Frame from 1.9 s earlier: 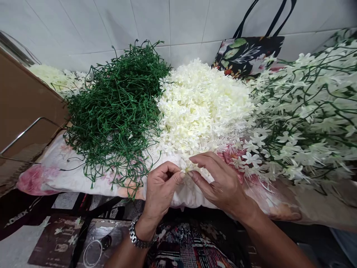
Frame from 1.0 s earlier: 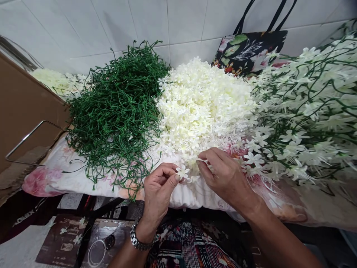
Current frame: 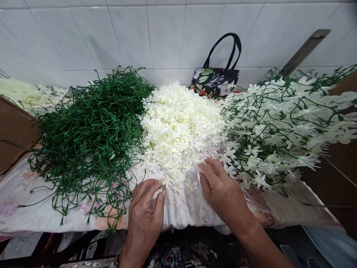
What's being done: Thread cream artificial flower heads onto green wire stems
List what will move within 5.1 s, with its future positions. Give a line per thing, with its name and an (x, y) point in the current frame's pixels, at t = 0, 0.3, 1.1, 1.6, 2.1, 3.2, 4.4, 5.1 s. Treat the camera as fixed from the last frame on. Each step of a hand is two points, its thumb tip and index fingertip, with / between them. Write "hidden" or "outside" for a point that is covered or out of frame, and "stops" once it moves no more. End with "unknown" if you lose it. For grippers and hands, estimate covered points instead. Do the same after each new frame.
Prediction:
cream artificial flower head: (161, 190) (160, 194) (161, 197) (159, 195) hidden (165, 196) (170, 202) (169, 202)
left hand: (159, 191)/(163, 188) (160, 194)/(165, 190) (160, 196)/(165, 195) (160, 194)/(166, 194) (158, 183)/(165, 182) (165, 201)/(164, 210) (171, 204)/(169, 216) (171, 206)/(169, 219)
right hand: (205, 172)/(199, 168) (192, 175)/(182, 172) (201, 176)/(191, 171) (202, 187)/(193, 184) (211, 180)/(203, 178) (211, 183)/(210, 188) (183, 205)/(179, 210) (180, 205)/(174, 206)

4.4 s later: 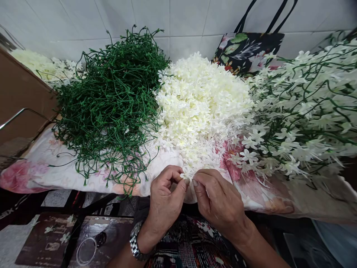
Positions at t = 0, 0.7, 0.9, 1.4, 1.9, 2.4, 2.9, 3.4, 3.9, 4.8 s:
cream artificial flower head: (184, 177) (183, 177) (182, 176) (182, 178) (184, 182) (185, 184) (186, 186) (184, 193) (184, 183) (210, 193)
left hand: (184, 179)/(182, 189) (185, 181)/(182, 192) (184, 182)/(181, 193) (183, 184)/(184, 194) (179, 185)/(184, 176) (184, 184)/(183, 184) (181, 184)/(181, 192) (178, 190)/(185, 197) (132, 183)/(140, 182) (162, 185)/(161, 188)
right hand: (198, 180)/(193, 184) (195, 180)/(188, 180) (197, 181)/(189, 182) (192, 185)/(184, 186) (193, 188)/(186, 191) (195, 187)/(189, 188) (188, 198)/(189, 172) (187, 193)/(183, 195) (188, 185)/(186, 186) (208, 189)/(209, 194)

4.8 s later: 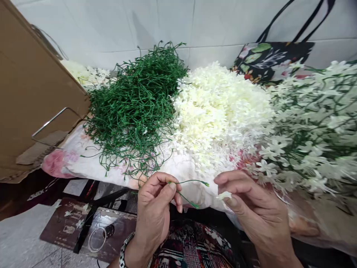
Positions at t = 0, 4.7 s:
cream artificial flower head: (224, 196) (209, 185)
green forked wire stem: (183, 185) (190, 187)
right hand: (223, 192)/(224, 197) (213, 186)/(210, 189)

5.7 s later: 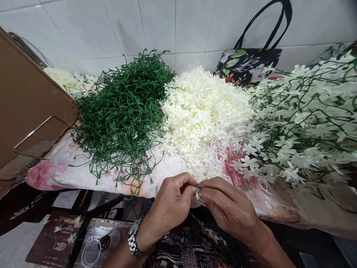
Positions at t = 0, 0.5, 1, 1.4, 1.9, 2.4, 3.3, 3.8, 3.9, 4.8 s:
cream artificial flower head: (197, 194) (197, 198) (193, 194) (193, 190) (193, 190) (190, 188) (193, 193) (190, 190) (190, 189) (188, 192)
green forked wire stem: (192, 203) (187, 197) (185, 196) (187, 192) (187, 193) (184, 191) (188, 193) (187, 191) (186, 191) (177, 209)
left hand: (192, 188)/(199, 194) (187, 194)/(188, 198) (186, 194)/(188, 200) (188, 191)/(189, 198) (187, 191)/(189, 202) (185, 190)/(185, 201) (187, 194)/(190, 201) (185, 191)/(190, 197) (185, 190)/(189, 196) (180, 189)/(182, 192)
right hand: (208, 196)/(197, 197) (201, 196)/(201, 201) (199, 194)/(196, 200) (198, 188)/(196, 195) (195, 187)/(196, 195) (192, 187)/(192, 194) (200, 194)/(194, 197) (195, 188)/(192, 191) (195, 187)/(191, 190) (199, 197)/(195, 191)

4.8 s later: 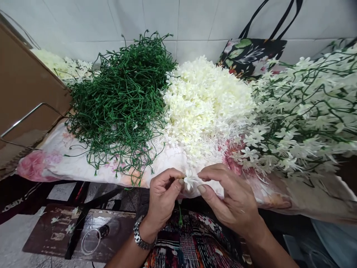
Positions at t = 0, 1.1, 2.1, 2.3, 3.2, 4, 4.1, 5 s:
cream artificial flower head: (191, 181) (190, 175) (168, 193) (169, 188) (164, 170) (173, 170) (175, 168) (169, 168)
green forked wire stem: (180, 197) (185, 176) (183, 185) (183, 184) (175, 171) (181, 172) (183, 170) (177, 168)
left hand: (183, 178)/(185, 181) (182, 176)/(189, 180) (187, 189)/(193, 185) (188, 186)/(194, 190) (188, 168)/(180, 174) (188, 171)/(185, 173) (189, 170)/(186, 171) (188, 171)/(183, 170)
right hand: (202, 185)/(199, 179) (195, 174)/(193, 180) (195, 191)/(185, 197) (195, 188)/(187, 192) (201, 162)/(203, 172) (226, 166)/(222, 166) (230, 160)/(225, 161) (215, 177)/(212, 184)

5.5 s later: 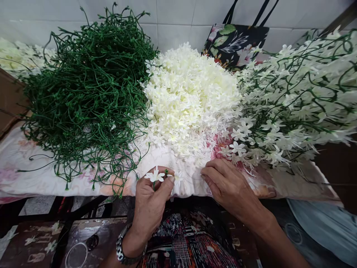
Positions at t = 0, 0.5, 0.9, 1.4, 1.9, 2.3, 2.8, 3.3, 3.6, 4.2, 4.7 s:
cream artificial flower head: (155, 176) (154, 179) (154, 182) (152, 193) (153, 185) (156, 192) (172, 206) (179, 200) (169, 192) (168, 193) (175, 191)
green forked wire stem: (164, 175) (164, 178) (167, 180) (168, 184) (165, 184) (170, 184) (180, 195) (179, 190) (177, 191) (177, 192) (170, 196)
cream artificial flower head: (177, 179) (179, 180) (181, 182) (183, 185) (181, 189) (187, 192) (184, 197) (184, 188) (186, 185) (181, 190) (180, 184)
left hand: (175, 176)/(171, 177) (178, 177)/(174, 180) (176, 180)/(177, 182) (175, 186)/(176, 178) (177, 186)/(175, 193) (172, 184)/(179, 186) (172, 196)/(187, 196) (171, 193)/(183, 196) (175, 188)/(178, 202) (174, 188)/(172, 208) (170, 194)/(171, 203)
right hand: (209, 172)/(202, 178) (191, 184)/(185, 188) (188, 181)/(184, 176) (189, 183)/(182, 184) (186, 189)/(181, 185) (193, 188)/(186, 191) (191, 190)/(188, 199) (188, 187)/(184, 195) (188, 186)/(183, 180) (188, 187)/(183, 190) (187, 183)/(182, 189)

